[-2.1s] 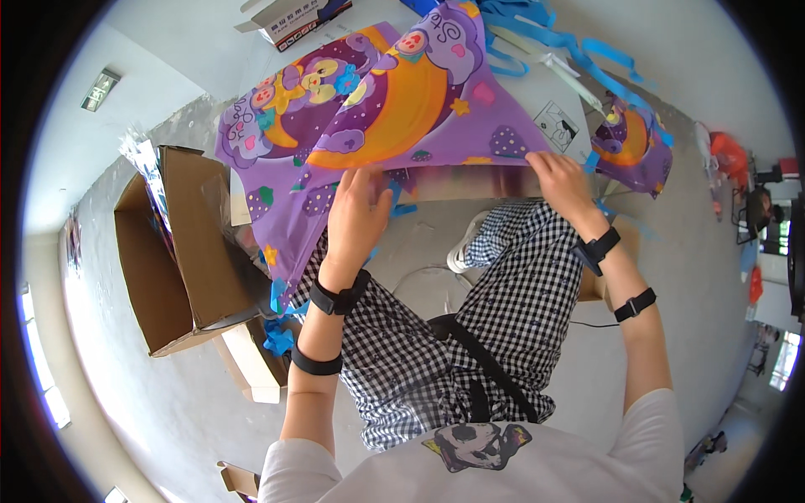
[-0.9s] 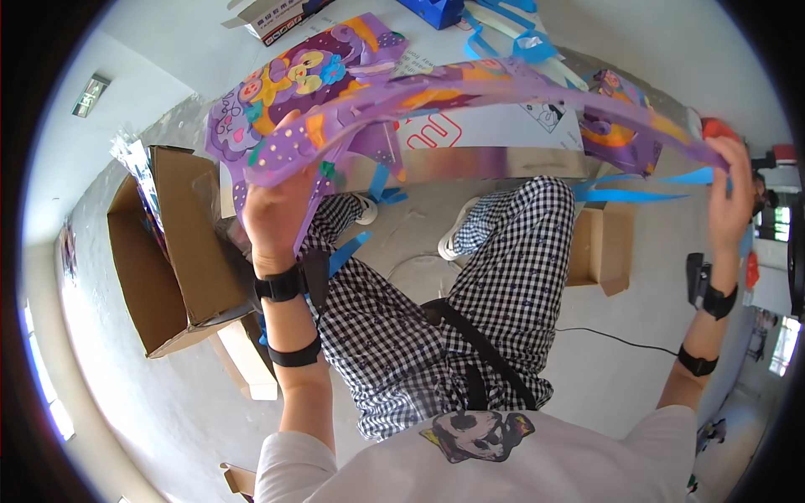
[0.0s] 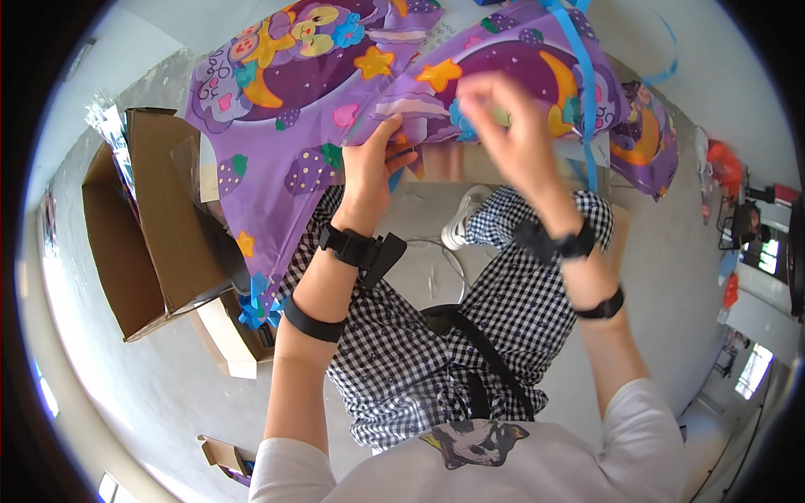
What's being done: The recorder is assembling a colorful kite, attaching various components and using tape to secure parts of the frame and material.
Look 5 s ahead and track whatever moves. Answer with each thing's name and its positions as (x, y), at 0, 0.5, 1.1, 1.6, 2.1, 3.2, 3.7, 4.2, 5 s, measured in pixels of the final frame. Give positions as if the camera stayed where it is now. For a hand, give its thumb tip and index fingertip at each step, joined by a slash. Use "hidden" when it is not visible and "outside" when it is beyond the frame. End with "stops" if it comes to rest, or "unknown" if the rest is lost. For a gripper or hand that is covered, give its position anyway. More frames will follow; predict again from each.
purple cartoon kite with blue tails: (522, 73) (507, 95) (502, 104) (499, 104) (498, 107) (521, 110) (501, 105) (500, 116) (584, 95)
left hand: (397, 117)/(394, 118) (411, 142)/(409, 141) (399, 151)/(403, 158) (383, 147)/(393, 150) (379, 155)/(385, 159) (395, 163)/(395, 160) (369, 149)/(380, 144) (419, 124)/(427, 123) (361, 44)/(383, 39)
right hand: (469, 108)/(468, 95) (488, 131)/(484, 134) (468, 140)/(468, 144) (477, 139)/(476, 144) (476, 148)/(471, 150) (524, 144)/(522, 145) (517, 154)/(514, 150) (608, 166)/(599, 163) (635, 178)/(620, 156)

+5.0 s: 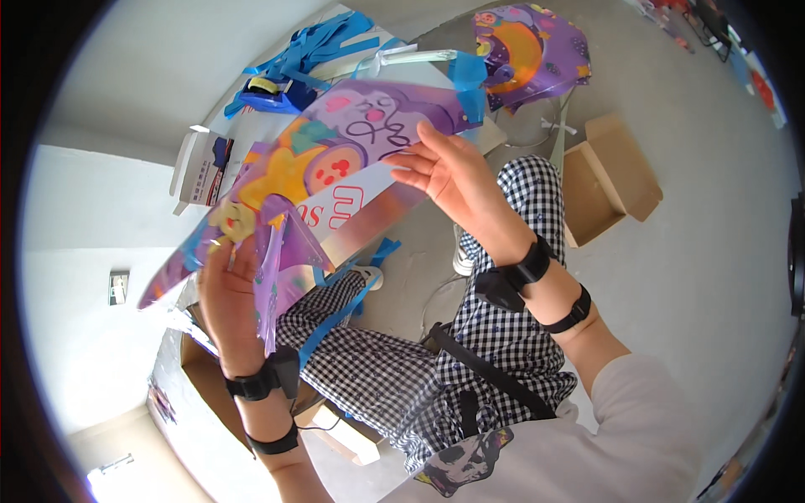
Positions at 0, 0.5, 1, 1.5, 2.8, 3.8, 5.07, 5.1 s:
purple cartoon kite with blue tails: (314, 151) (343, 207) (366, 199) (343, 168) (357, 189) (361, 174) (373, 160) (373, 161)
left hand: (216, 251)/(226, 236) (258, 292)/(267, 292) (295, 280)/(297, 274) (254, 223)/(256, 215) (383, 257)/(355, 230) (401, 217)/(387, 191) (426, 178)/(416, 155) (425, 178)/(415, 155)
right hand: (426, 133)/(405, 132) (451, 182)/(443, 189) (456, 198)/(453, 208) (475, 183)/(466, 181) (459, 155)/(460, 163) (438, 202)/(417, 172) (554, 70)/(543, 63) (569, 69)/(558, 61)

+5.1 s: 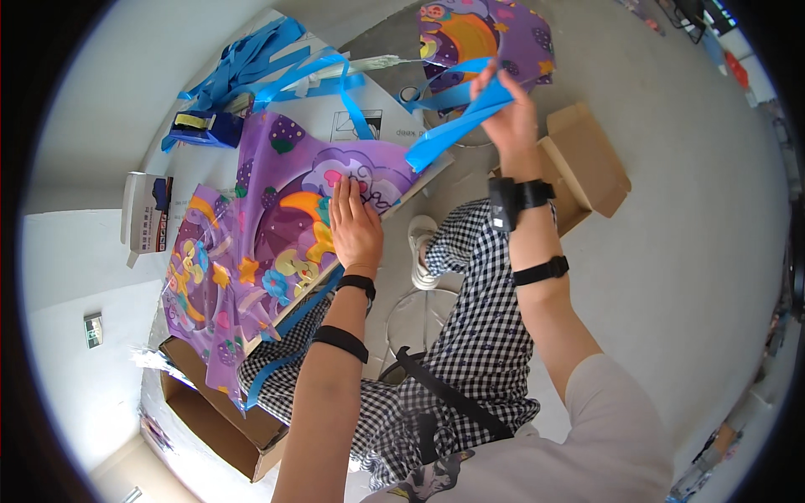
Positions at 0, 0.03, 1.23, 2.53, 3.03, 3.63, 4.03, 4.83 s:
purple cartoon kite with blue tails: (308, 195) (308, 197) (309, 201) (309, 200) (297, 209) (289, 211) (283, 216) (268, 234)
right hand: (504, 73)/(492, 65) (521, 71)/(508, 62) (454, 135)/(434, 148) (538, 82)/(528, 80) outside (265, 195)/(255, 205) (271, 204)/(262, 211) (324, 132)/(298, 136)

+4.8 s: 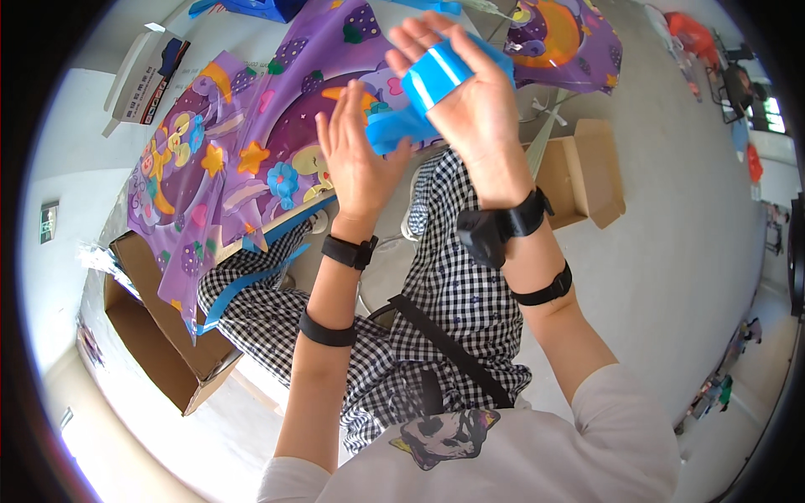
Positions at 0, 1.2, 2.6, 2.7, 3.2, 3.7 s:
purple cartoon kite with blue tails: (314, 111) (343, 102) (345, 109) stops
left hand: (395, 134)/(350, 86) (297, 175)/(296, 149) (307, 182)/(304, 158) stops
right hand: (464, 24)/(422, 15) (535, 77)/(525, 66) (605, 96)/(605, 84) (553, 87)/(551, 65) (440, 132)/(416, 114) (409, 153)/(389, 132)

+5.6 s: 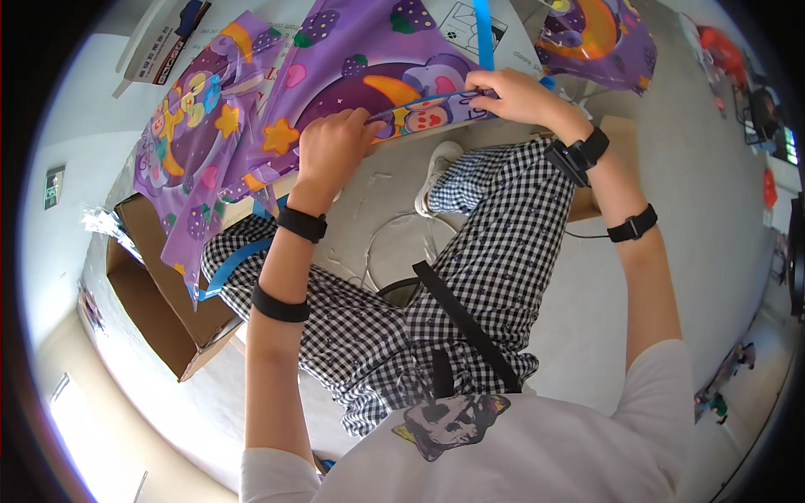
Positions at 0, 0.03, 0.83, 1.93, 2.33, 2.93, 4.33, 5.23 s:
left hand: (378, 130)/(363, 127) (378, 131)/(363, 128) (371, 128)/(346, 134) (364, 113)/(338, 117) (362, 113)/(329, 118) (366, 111)/(323, 112) (295, 162)/(260, 149) (292, 153)/(261, 141)
right hand: (473, 104)/(471, 94) (474, 105)/(473, 95) (472, 102)/(474, 91) (472, 95)/(480, 82) (471, 92)/(481, 81) (406, 154)/(400, 115) (406, 155)/(400, 101) (403, 158)/(399, 102)

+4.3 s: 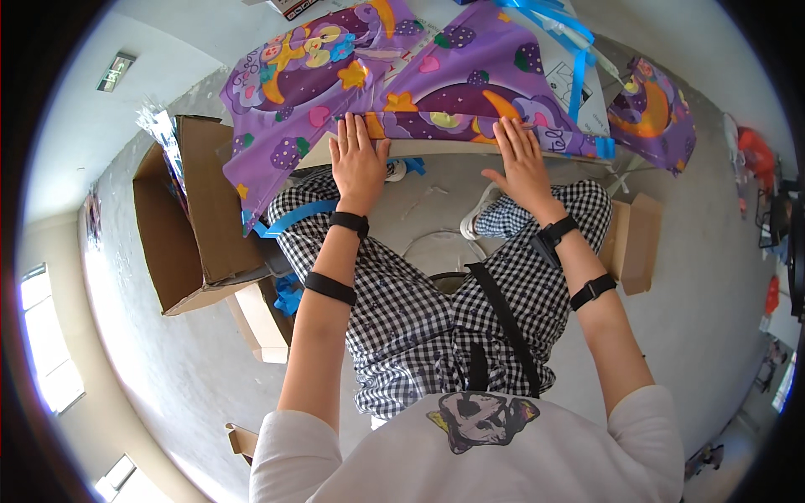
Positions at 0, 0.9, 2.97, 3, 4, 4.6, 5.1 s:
thin white kite rod: hidden hidden (583, 45) (586, 50) hidden (619, 57) (568, 9)
left hand: (387, 140)/(359, 116) (387, 132)/(364, 109) (440, 164)/(468, 133) (439, 165)/(467, 134) (434, 160)/(464, 128) unknown
right hand: (484, 170)/(497, 123) (481, 172)/(496, 124) (623, 89)/(624, 83) (629, 93)/(630, 88) (715, 322)/(717, 320) (639, 153)/(641, 146) (631, 72)/(628, 73)

